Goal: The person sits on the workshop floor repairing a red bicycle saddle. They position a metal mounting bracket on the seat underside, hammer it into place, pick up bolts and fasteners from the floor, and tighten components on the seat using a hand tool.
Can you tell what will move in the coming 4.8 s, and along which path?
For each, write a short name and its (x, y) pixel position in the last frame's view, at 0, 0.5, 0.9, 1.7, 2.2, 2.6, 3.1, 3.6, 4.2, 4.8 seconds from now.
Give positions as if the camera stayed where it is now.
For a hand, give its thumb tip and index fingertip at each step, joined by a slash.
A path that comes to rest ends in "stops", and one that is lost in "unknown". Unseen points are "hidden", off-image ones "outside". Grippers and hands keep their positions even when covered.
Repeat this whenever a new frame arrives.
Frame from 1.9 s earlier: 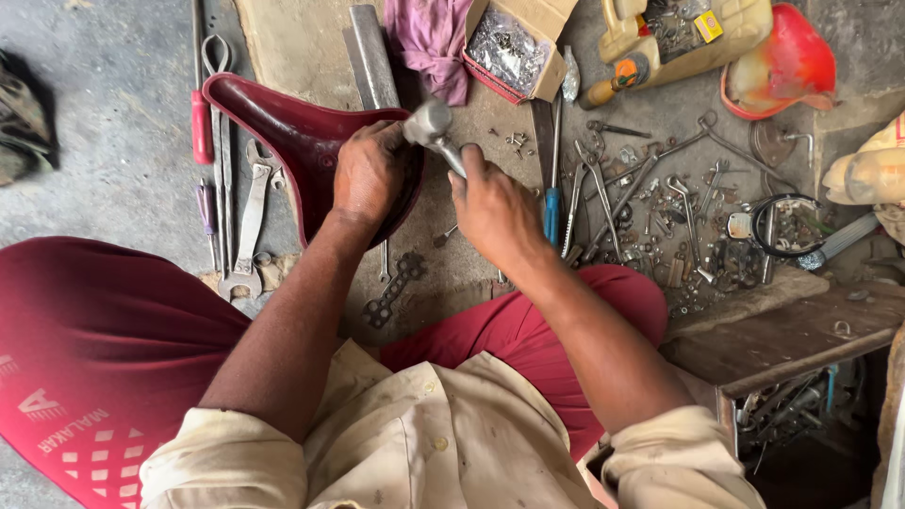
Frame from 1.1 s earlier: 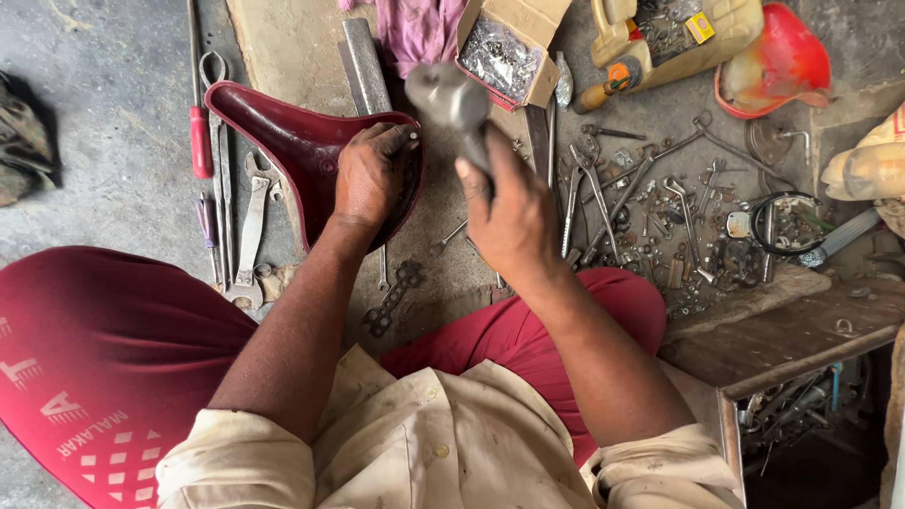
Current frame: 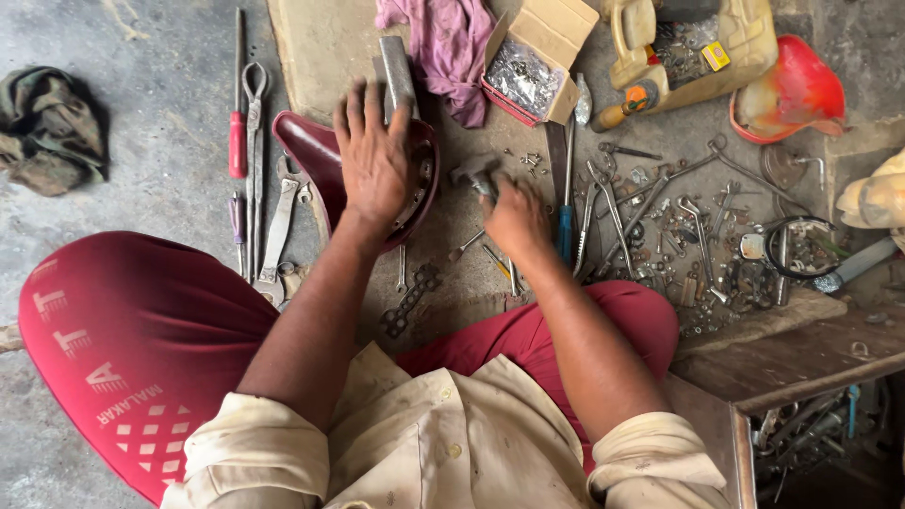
red bicycle saddle: (346, 173) (411, 271) (401, 289) (399, 281) (406, 280) (287, 182) (382, 236) (404, 263) (407, 269) (387, 288)
steel hammer: (489, 198) (476, 218) stops
thin metal punch pin: hidden hidden hidden hidden hidden (266, 149) (373, 197) (400, 223) (418, 238) (406, 236)
left hand: (412, 144)/(402, 94) (428, 207)/(414, 195) (413, 239)/(417, 203) (410, 220)/(407, 196) (416, 229)/(404, 200) (245, 153)/(241, 127) (362, 187)/(351, 178) (409, 211)/(393, 203) (404, 235)/(385, 205) (392, 240)/(381, 226)
right hand: (480, 189)/(494, 169) (450, 237)/(447, 207) (418, 255)/(431, 253) (416, 237)/(425, 234) (493, 219)/(511, 202) (483, 251)/(488, 244) (514, 262)/(514, 261) (539, 239)/(535, 243) (473, 234)/(489, 233) (407, 251)/(424, 260)

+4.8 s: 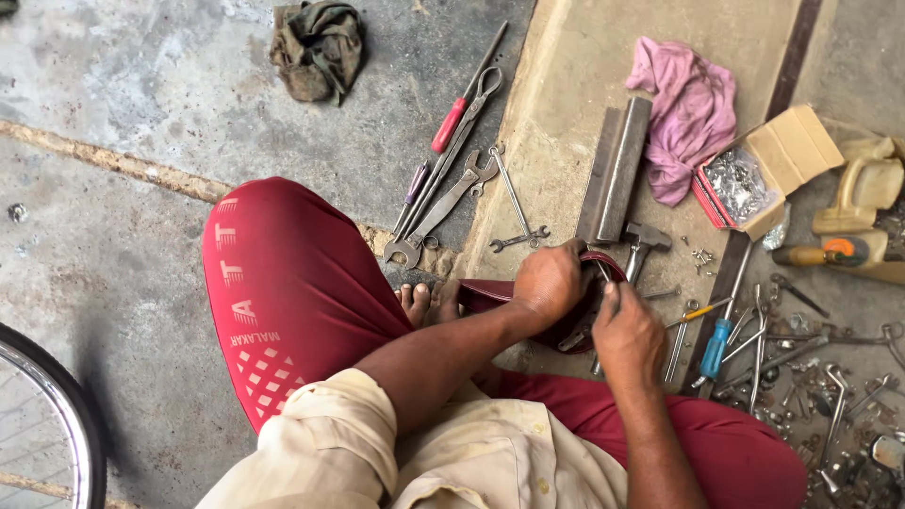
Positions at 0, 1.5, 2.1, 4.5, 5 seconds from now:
red bicycle saddle: (559, 308) (566, 296) (560, 292) (647, 338) (600, 323)
thin metal punch pin: (604, 273) hidden (597, 265) hidden (602, 374)
left hand: (590, 271)/(579, 253) (596, 256)/(589, 243) (594, 253)/(581, 243) (621, 424)/(641, 346) (567, 340)/(561, 315)
right hand: (601, 287)/(607, 301) (601, 274)/(611, 282) (601, 269)/(609, 262) outside (602, 382)/(604, 372)

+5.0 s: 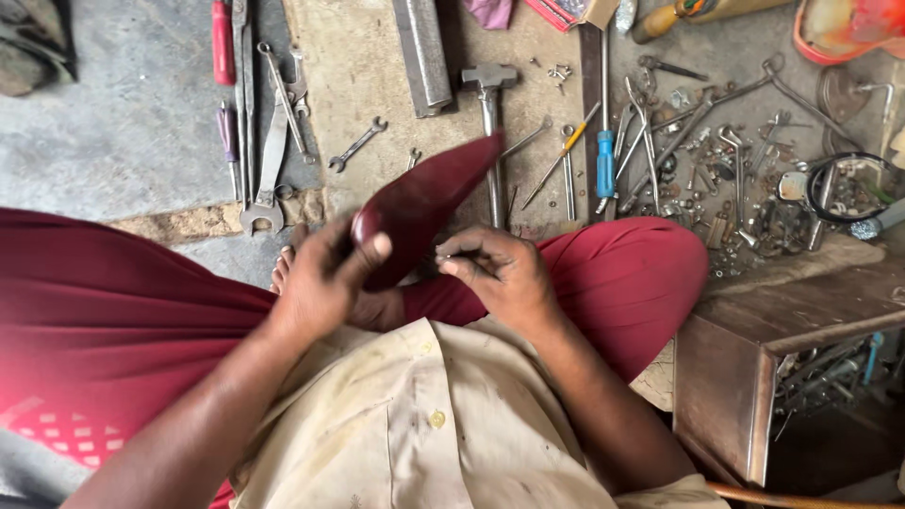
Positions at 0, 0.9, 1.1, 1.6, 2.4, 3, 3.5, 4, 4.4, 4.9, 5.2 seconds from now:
red bicycle saddle: (421, 205) (398, 218) (396, 220) (401, 193) (399, 208) (417, 209) (402, 202) (407, 199) (411, 200) (416, 206) (402, 208)
thin metal punch pin: (455, 256) hidden hidden hidden (509, 204) stops
left hand: (386, 242)/(383, 215) (368, 160)/(365, 184) (372, 159)/(369, 181) (428, 220)/(379, 197) (391, 183)/(391, 184) (431, 170)/(443, 144) (395, 156)/(393, 154) (392, 151)/(393, 152) (396, 152)/(395, 151) (454, 160)/(407, 128) (400, 115)/(367, 107)
right hand: (449, 266)/(446, 255) (403, 215)/(403, 209) (403, 213)/(402, 209) (396, 211)/(414, 172) (406, 305)/(436, 183) (473, 181)/(467, 150) (451, 194)/(442, 180) (461, 163)/(457, 162) (455, 166)/(452, 164) (587, 157)/(606, 149) (544, 146)/(556, 132)

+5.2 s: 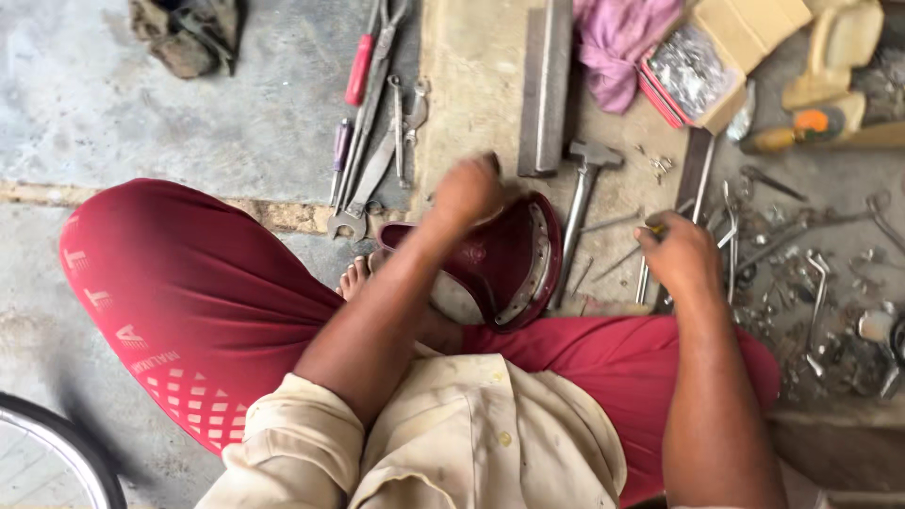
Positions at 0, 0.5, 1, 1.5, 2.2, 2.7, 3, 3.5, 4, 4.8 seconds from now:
small purple screwdriver: (339, 156) (343, 136) (553, 250) (560, 237) (546, 225) (543, 221) (543, 219) (542, 206) hidden hidden
left hand: (512, 176)/(482, 161) (354, 145)/(333, 139) (544, 249)/(533, 220) (537, 224)/(505, 202) (530, 215)/(505, 199) (528, 213)/(506, 200) (531, 212)/(506, 200) (533, 214)/(505, 199) (523, 205)/(507, 199) (515, 205)/(504, 201)
right hand: (637, 233)/(651, 223) (633, 217)/(644, 209) (578, 247)/(580, 211) (569, 267)/(575, 227) (559, 254)/(554, 224) (559, 247)/(549, 221) (561, 246)/(550, 221) (560, 213)/(556, 213) (547, 196)/(550, 206) (484, 144)/(492, 152)

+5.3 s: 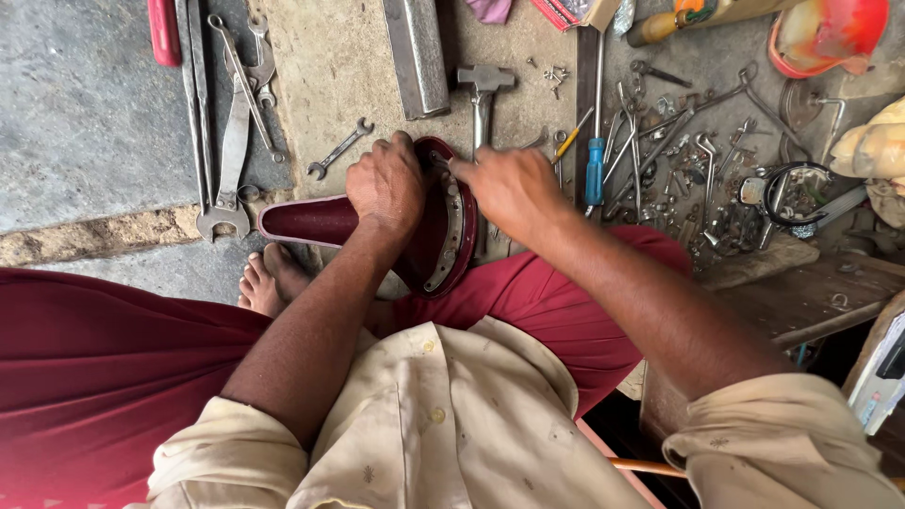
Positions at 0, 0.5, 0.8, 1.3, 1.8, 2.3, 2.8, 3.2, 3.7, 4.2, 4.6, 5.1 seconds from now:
red bicycle saddle: (403, 223) (405, 226) (389, 226) (468, 215) (446, 207) (371, 152) (368, 135) (368, 135) (370, 137) (346, 90) (428, 111) (417, 185)
steel hammer: (481, 124) (481, 124) (481, 124) (481, 124) (481, 124) (481, 124) (541, 114) (498, 102) (506, 101) (465, 217) (481, 243) (481, 243)
small purple screwdriver: (447, 164) (477, 168) (534, 184) hidden hidden hidden hidden hidden hidden hidden hidden hidden
left hand: (433, 169)/(399, 155) (438, 176)/(402, 158) (400, 145)/(388, 148) (414, 157)/(414, 126) (421, 175)/(409, 162) (404, 108)/(377, 83) (408, 92)/(373, 67) (408, 83)/(375, 61) (410, 86)/(373, 58) (297, 41)/(279, 27) (397, 117)/(360, 81) (376, 122)/(353, 88)
right hand: (479, 176)/(461, 167) (494, 194)/(491, 161) (518, 197)/(535, 169) (559, 193)/(557, 182) (523, 210)/(517, 204) (491, 129)/(502, 123) (500, 112)/(511, 102) (482, 123)/(493, 78) (485, 117)/(498, 81) (445, 209)/(446, 190) (531, 81)/(530, 67) (443, 84)/(453, 63)

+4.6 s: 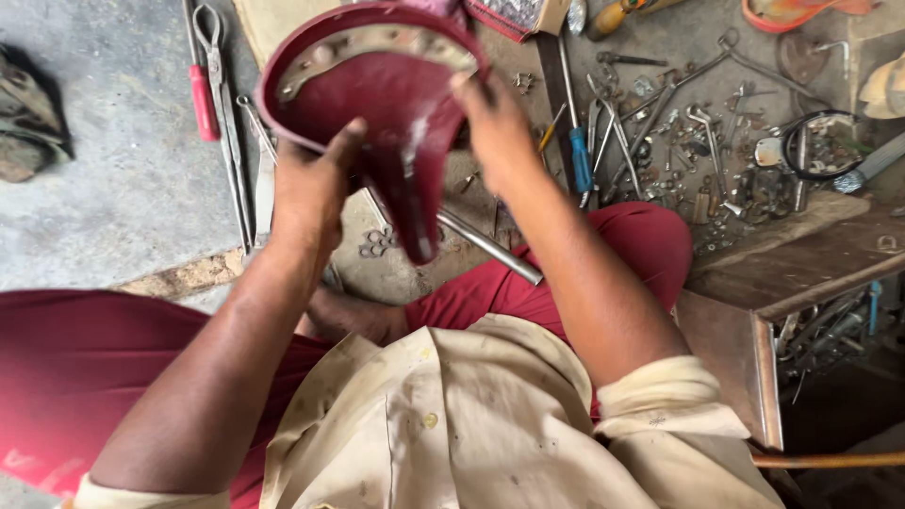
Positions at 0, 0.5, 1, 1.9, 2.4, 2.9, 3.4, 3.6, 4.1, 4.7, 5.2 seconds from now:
red bicycle saddle: (382, 120) (382, 180) (390, 174) (398, 165) (387, 161) (384, 162) (386, 156) (388, 150) (397, 157) (401, 155) (408, 158)
thin metal punch pin: hidden hidden hidden (430, 73) hidden hidden hidden hidden hidden (399, 59) (394, 63)
left hand: (346, 123)/(323, 106) (333, 131)/(316, 111) (342, 138)/(331, 122) (352, 131)/(349, 115) (348, 124)/(345, 111) (356, 128)/(346, 112) (356, 122)/(350, 107) (357, 119)/(348, 100) (403, 81)/(392, 54) (403, 75)/(401, 65) (402, 78)/(399, 68)
right hand: (463, 79)/(471, 71) (383, 94)/(395, 79) (532, 167)/(531, 166) (444, 74)/(444, 49) (398, 77)/(396, 68) (399, 82)/(389, 59) (409, 92)/(387, 48) (409, 88)/(385, 30) (421, 98)/(390, 27) (435, 204)/(435, 179) (448, 230)/(443, 201)

